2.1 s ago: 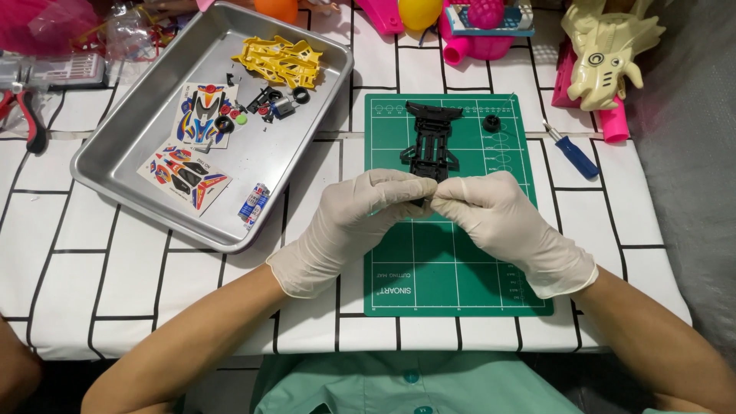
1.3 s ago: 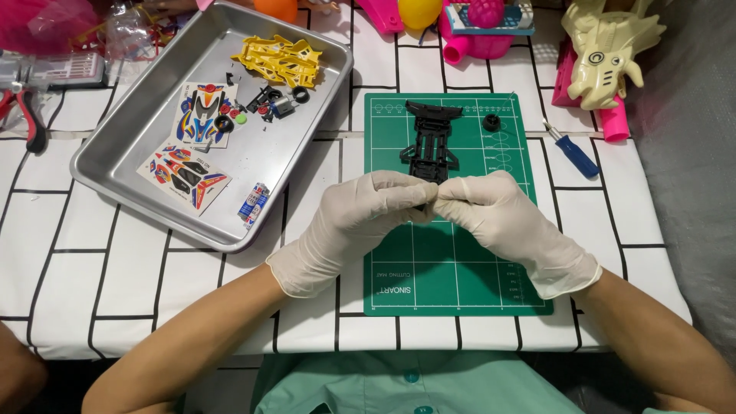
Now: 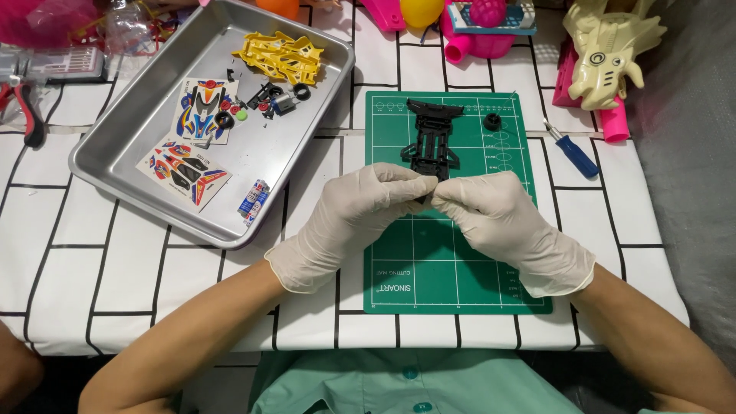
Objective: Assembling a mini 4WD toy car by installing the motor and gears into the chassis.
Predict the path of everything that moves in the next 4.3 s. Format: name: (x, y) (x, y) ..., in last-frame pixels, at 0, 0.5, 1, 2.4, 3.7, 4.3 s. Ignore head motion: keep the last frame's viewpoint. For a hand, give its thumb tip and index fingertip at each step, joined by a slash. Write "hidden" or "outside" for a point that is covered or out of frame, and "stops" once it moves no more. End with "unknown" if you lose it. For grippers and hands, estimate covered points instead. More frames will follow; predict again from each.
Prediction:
thin metal axle: hidden (433, 191) (432, 196) (430, 200) (426, 203) (426, 206)
left hand: (425, 196)/(437, 180) (433, 198)/(438, 174) (426, 197)/(429, 173) (424, 206)/(426, 182) (423, 211)/(425, 183) (426, 218)/(427, 186)
right hand: (436, 198)/(425, 201) (437, 192)/(438, 212) (436, 195)/(427, 207) (437, 201)/(429, 207) (429, 204)/(425, 215) (437, 200)/(422, 198)

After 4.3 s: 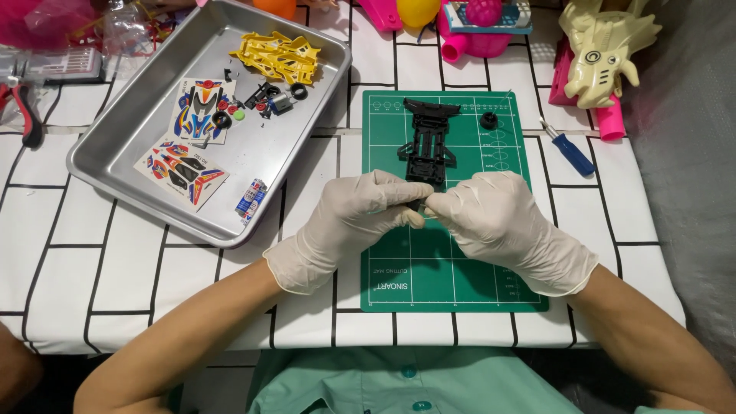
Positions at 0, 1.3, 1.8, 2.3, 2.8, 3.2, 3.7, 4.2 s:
black wheel hub: (414, 205) (430, 182) (436, 180) (441, 169) (437, 174) (430, 184) (428, 190) (429, 195)
black rubber tire: (222, 120) hidden (223, 114) (254, 77) (362, 130) (417, 183) (422, 189) (424, 194)
left hand: (423, 216)/(424, 185) (227, 114)/(212, 115) (212, 123)/(223, 112) (255, 86)/(259, 60) (363, 142)/(373, 120) (414, 198)/(424, 167) (425, 202)/(431, 169) (431, 210)/(431, 175)
right hand: (433, 198)/(418, 196) (441, 184)/(438, 175) (445, 185)/(442, 175) (452, 178)/(450, 165) (447, 181)/(444, 170) (438, 182)/(432, 180) (437, 188)/(431, 188) (436, 194)/(433, 197)

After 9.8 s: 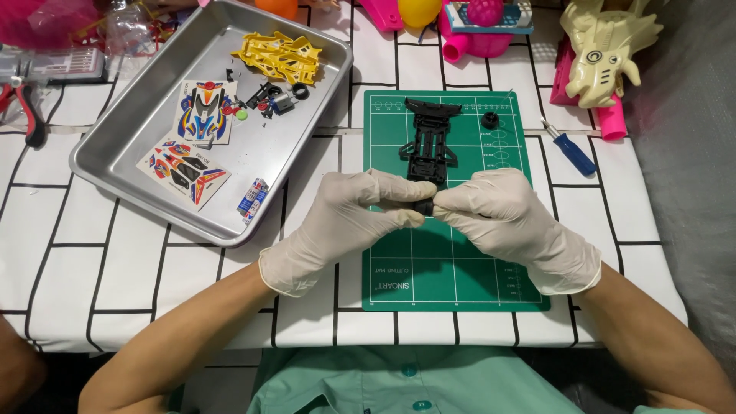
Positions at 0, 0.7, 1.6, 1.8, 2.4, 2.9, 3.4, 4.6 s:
left hand: (429, 222)/(427, 186) (426, 221)/(421, 188) (429, 226)/(431, 177) (422, 204)/(422, 179) (424, 210)/(427, 185) (424, 212)/(425, 182) (426, 217)/(426, 184) (430, 216)/(428, 183)
right hand: (435, 205)/(428, 207) (433, 197)/(423, 205) (434, 193)/(426, 200) (438, 189)/(427, 194) (432, 195)/(424, 202) stops

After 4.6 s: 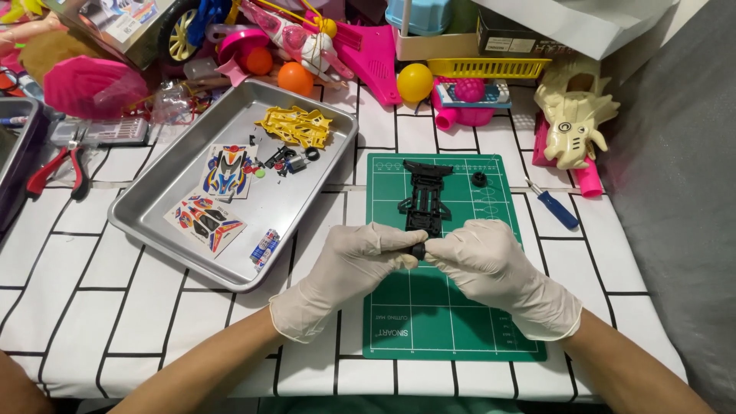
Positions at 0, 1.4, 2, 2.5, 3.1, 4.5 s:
left hand: (424, 264)/(422, 233) (423, 258)/(425, 235) (421, 258)/(419, 235) (420, 257)/(417, 245) (421, 257)/(420, 249) (422, 266)/(418, 252)
right hand: (426, 248)/(413, 248) (428, 252)/(428, 258) (430, 250)/(428, 254) (428, 257)/(433, 263) (430, 257)/(432, 264) (426, 256)/(425, 267)

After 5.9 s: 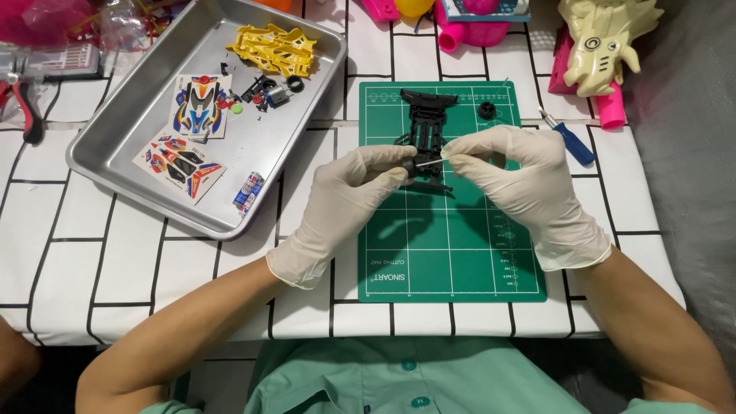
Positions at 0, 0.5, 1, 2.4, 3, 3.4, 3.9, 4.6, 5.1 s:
black wheel hub: (409, 167) (466, 125) (497, 119) (504, 117) stops
thin metal axle: (430, 162) (486, 123) (512, 109) (517, 98) stops
black rubber tire: (408, 167) (466, 125) (497, 119) (504, 117) stops
small silver motor: (277, 95) (277, 95) (277, 95) (277, 95) (277, 95) (277, 95) (277, 98) (284, 73) (399, 124)
left hand: (407, 172)/(410, 147) (400, 181)/(401, 145) (393, 187)/(402, 157) (410, 200)/(410, 172) (314, 92)/(318, 68) (279, 100)/(271, 76) (273, 108)/(271, 92) (284, 83)/(282, 55) (401, 137)/(401, 119)
right hand: (447, 154)/(445, 147) (503, 110)/(501, 120) (535, 101)/(526, 109) (520, 93)/(528, 88) (524, 89)/(531, 64) (477, 130)/(460, 111) (464, 138)/(451, 122) (461, 134)/(451, 126) (442, 155)/(447, 122)

